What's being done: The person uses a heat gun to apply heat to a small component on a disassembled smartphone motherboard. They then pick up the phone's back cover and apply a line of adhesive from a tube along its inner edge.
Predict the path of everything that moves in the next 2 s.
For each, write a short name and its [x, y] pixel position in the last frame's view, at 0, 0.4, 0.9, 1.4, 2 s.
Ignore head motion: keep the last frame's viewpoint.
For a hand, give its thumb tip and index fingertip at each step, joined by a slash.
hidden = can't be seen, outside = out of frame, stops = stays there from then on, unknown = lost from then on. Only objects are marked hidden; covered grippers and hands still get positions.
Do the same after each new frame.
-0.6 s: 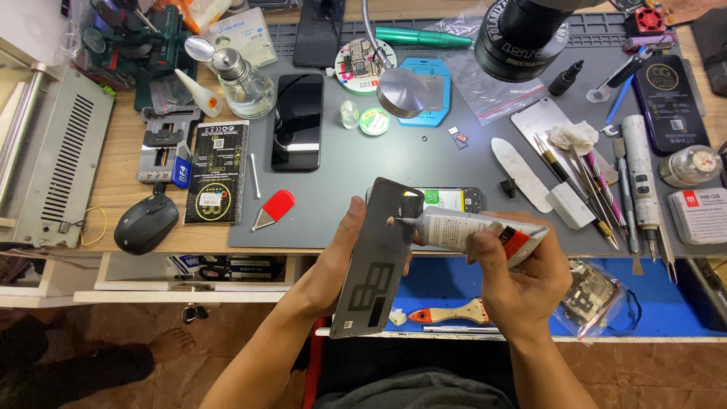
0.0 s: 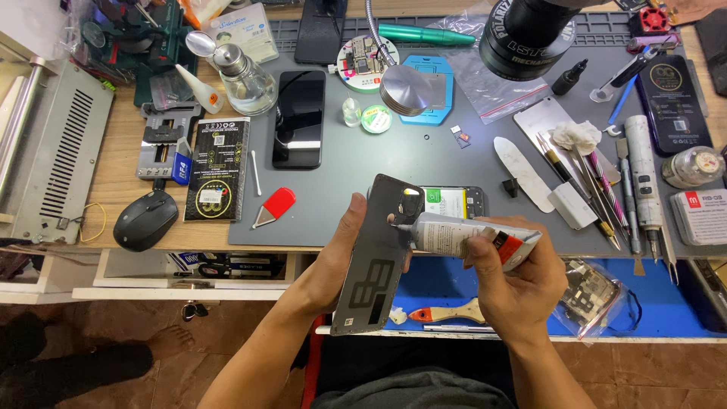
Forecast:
dark gray phone back cover: [377, 257] [378, 257] [379, 259] [378, 257] [283, 216]
white and red adhesive tube: [467, 239] [467, 237] [471, 232] [473, 230] [432, 253]
left hand: [353, 195]/[409, 266] [355, 196]/[410, 265] [357, 199]/[413, 266] [356, 197]/[412, 257] [231, 173]/[315, 162]
right hand: [476, 240]/[489, 231] [475, 239]/[488, 229] [478, 233]/[490, 224] [484, 229]/[494, 224] [467, 258]/[455, 238]

